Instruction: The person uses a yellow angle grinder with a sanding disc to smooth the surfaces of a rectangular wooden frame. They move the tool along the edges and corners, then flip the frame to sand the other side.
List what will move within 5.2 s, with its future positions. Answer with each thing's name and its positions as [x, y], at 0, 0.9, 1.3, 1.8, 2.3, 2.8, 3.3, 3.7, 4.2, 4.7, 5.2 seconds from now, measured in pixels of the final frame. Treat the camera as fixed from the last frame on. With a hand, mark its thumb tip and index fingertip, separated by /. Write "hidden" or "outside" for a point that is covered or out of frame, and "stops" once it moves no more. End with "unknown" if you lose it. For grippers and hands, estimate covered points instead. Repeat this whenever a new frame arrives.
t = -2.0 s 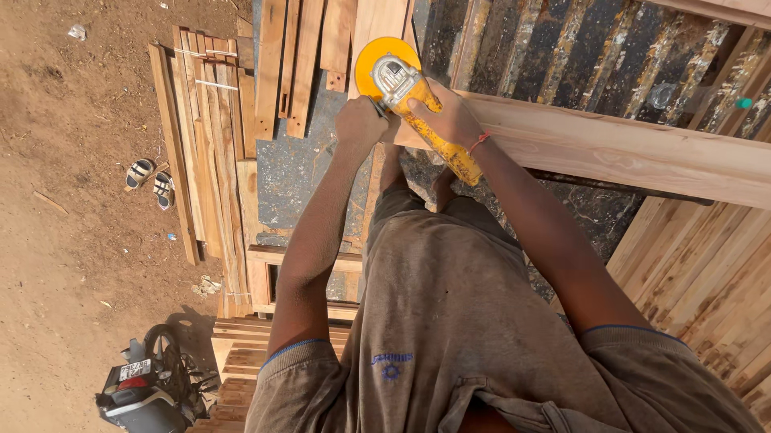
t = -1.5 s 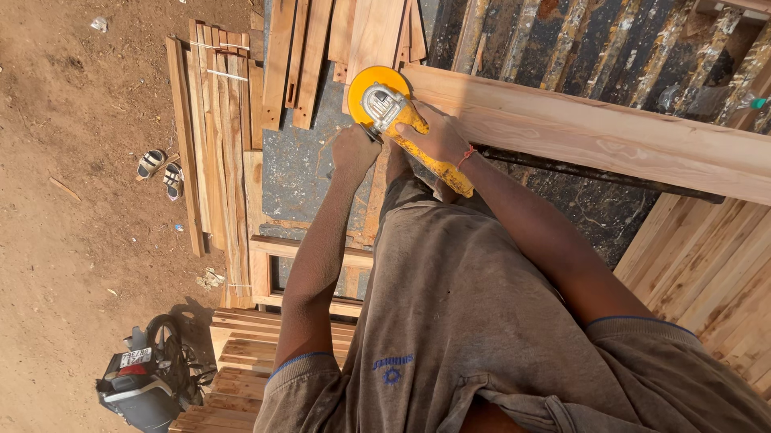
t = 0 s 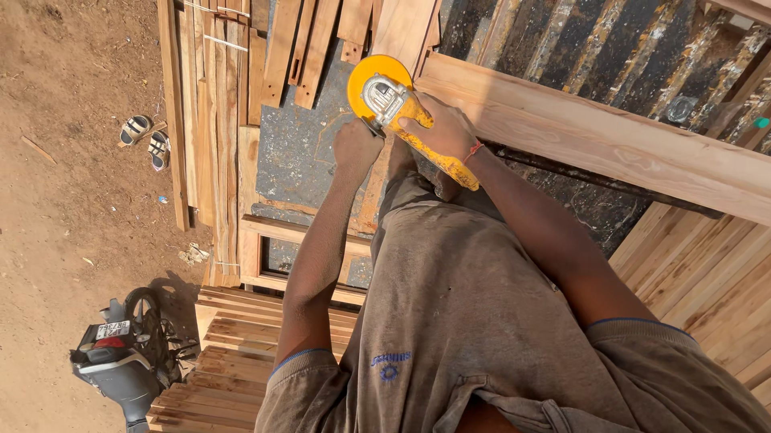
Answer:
yellow angle grinder: [407, 117] [415, 88] [430, 135] [471, 147] [417, 97] [475, 152] [570, 188] [451, 103] outside outside outside
left hand: [376, 133]/[361, 128] [387, 105]/[370, 105] [402, 148]/[384, 148] [436, 154]/[423, 145] [393, 110]/[372, 110] [441, 158]/[426, 148] [538, 168]/[534, 162] [421, 108]/[405, 99] outside outside outside
right hand: [402, 122]/[410, 91] [411, 93]/[422, 65] [428, 142]/[435, 112] [472, 152]/[484, 130] [416, 106]/[425, 79] [475, 158]/[488, 137] [580, 188]/[576, 179] [448, 104]/[465, 77] outside outside outside

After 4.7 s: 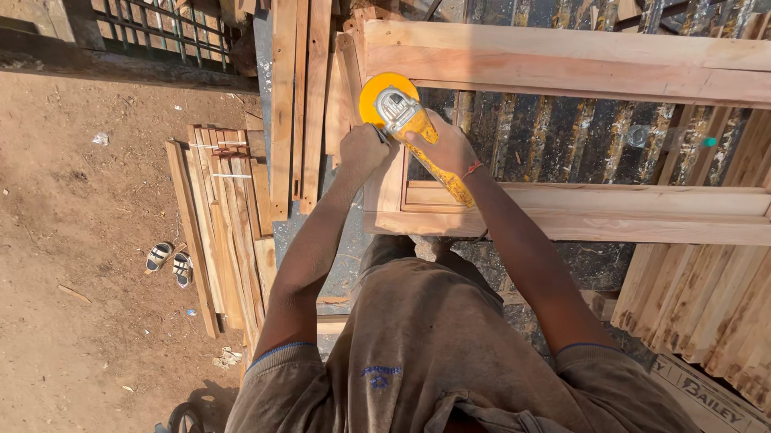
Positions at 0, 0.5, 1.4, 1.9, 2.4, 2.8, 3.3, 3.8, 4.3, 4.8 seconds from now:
yellow angle grinder: [412, 130] [402, 97] [670, 129] [648, 122] [477, 267] [435, 347] [436, 393] [519, 407] [509, 407] [527, 409]
rectangular wooden frame: [572, 226] [572, 226] [572, 226] [572, 226] [572, 226] [572, 226] [559, 203] [546, 193] [642, 192] [620, 203]
left hand: [393, 142]/[373, 141] [371, 104]/[355, 98] [631, 115]/[622, 105] [605, 113]/[594, 103] [449, 280]/[437, 284] [421, 361]/[422, 366] [453, 409]/[455, 407] [539, 418]/[542, 422] [531, 413]/[534, 415] [549, 413]/[553, 413]
right hand: [410, 137]/[418, 110] [394, 98]/[414, 71] [692, 121]/[692, 111] [670, 113]/[668, 103] [573, 281]/[538, 258] [507, 341]/[475, 311] [552, 241]/[571, 194] [564, 235]/[567, 200] [714, 261]/[690, 223] [714, 256]/[680, 217]

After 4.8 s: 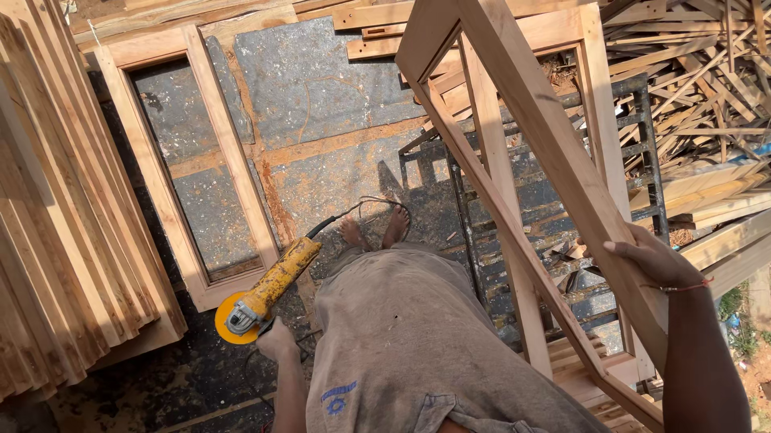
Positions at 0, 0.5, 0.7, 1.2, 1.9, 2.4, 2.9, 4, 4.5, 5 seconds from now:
yellow angle grinder: [267, 290] [277, 304] [282, 310] [287, 336] [301, 386] [327, 380] [368, 373] [395, 304] [387, 289] [400, 275]
rectangular wooden frame: [578, 198] [575, 201] [572, 204] [480, 186] [235, 212] [153, 281] [199, 216] [171, 197] [140, 214] [212, 200]
left hand: [276, 313]/[273, 322] [290, 326]/[288, 338] [294, 331]/[294, 343] [302, 354]/[305, 361] [319, 389]/[335, 395] [302, 392]/[319, 391] [378, 374]/[395, 373] [408, 299]/[414, 295] [394, 281]/[401, 279] [405, 266]/[413, 268]
right hand: [607, 247]/[598, 233] [585, 264]/[598, 244] [584, 265]/[586, 237] [501, 218]/[497, 198] [309, 215]/[298, 173] [218, 231]/[190, 226] [231, 194]/[213, 208] [206, 185]/[208, 202] [161, 201]/[155, 190] [162, 194]/[157, 193]

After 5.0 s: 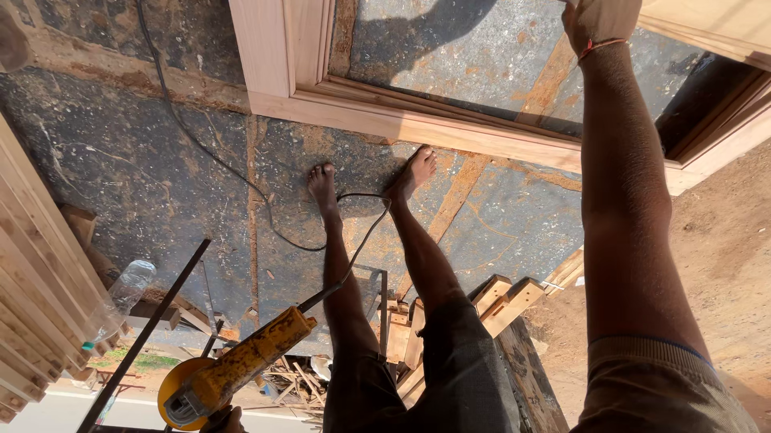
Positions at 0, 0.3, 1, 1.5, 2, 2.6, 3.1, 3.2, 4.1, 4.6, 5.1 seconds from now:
yellow angle grinder: [236, 366] [251, 356] [224, 352] [222, 351] [241, 331] [238, 316] [212, 347] [217, 348] outside outside outside
rectangular wooden frame: [482, 135] [471, 138] [453, 134] [462, 134] [479, 138] [485, 140] [584, 191] stops
left hand: [246, 403]/[242, 405] [252, 389]/[248, 389] [225, 366]/[220, 369] [215, 350]/[212, 354] [240, 273]/[236, 277] [246, 250]/[243, 255] [207, 377]/[207, 380] [218, 387]/[217, 391] outside outside outside
right hand: [568, 8]/outside [464, 150]/[480, 103] [366, 137]/[369, 101] [392, 138]/[397, 102] [489, 157]/[512, 118] [495, 142]/[513, 117] [374, 265]/[389, 240] [360, 288]/[375, 262] [66, 382]/[75, 334] outside/[119, 418] outside/[119, 409]

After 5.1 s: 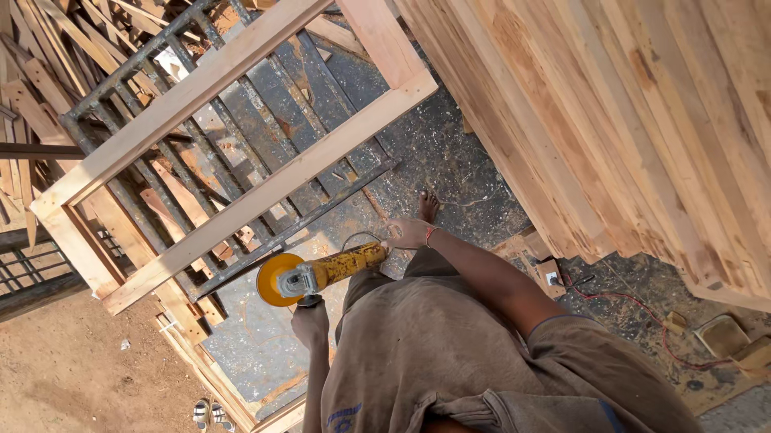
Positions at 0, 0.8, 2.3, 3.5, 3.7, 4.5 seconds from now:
yellow angle grinder: [320, 272] [363, 215] [236, 240] [152, 303] [154, 301] [149, 297]
left hand: [318, 296]/[311, 305] [353, 242]/[346, 248] [243, 271]/[245, 271] [161, 322]/[160, 323] [169, 314]/[167, 315] [160, 313]/[158, 312]
right hand: [382, 245]/[386, 222] [427, 223]/[428, 179] [225, 251]/[233, 233] [139, 310]/[156, 295] [125, 319]/[143, 303] [124, 312]/[144, 295]

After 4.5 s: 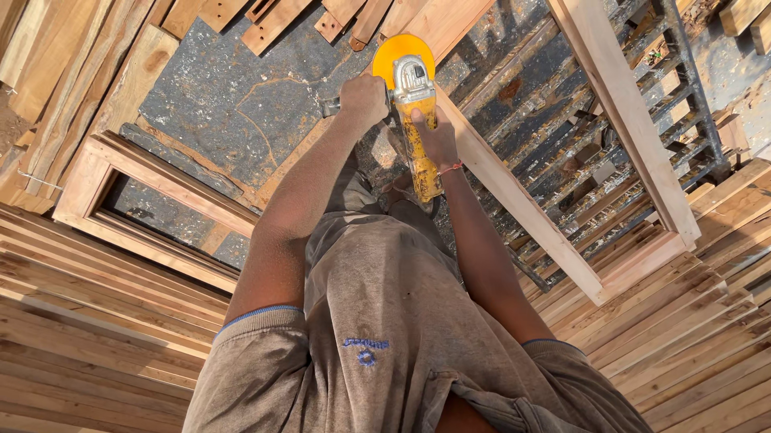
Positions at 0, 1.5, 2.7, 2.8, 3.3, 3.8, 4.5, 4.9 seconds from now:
yellow angle grinder: [414, 111] [440, 81] [411, 130] [421, 141] [418, 131] [399, 127] [435, 166] [460, 197]
left hand: [376, 105]/[372, 96] [404, 81]/[395, 70] [378, 126]/[369, 106] [384, 132]/[380, 114] [380, 123]/[374, 102] [364, 117]/[354, 105] [399, 156]/[396, 136] [432, 182]/[428, 175]
right hand: [415, 112]/[421, 109] [444, 82]/[447, 80] [413, 133]/[421, 127] [421, 143]/[428, 138] [416, 138]/[425, 132] [402, 128]/[410, 125] [439, 170]/[441, 167] [466, 201]/[465, 197]

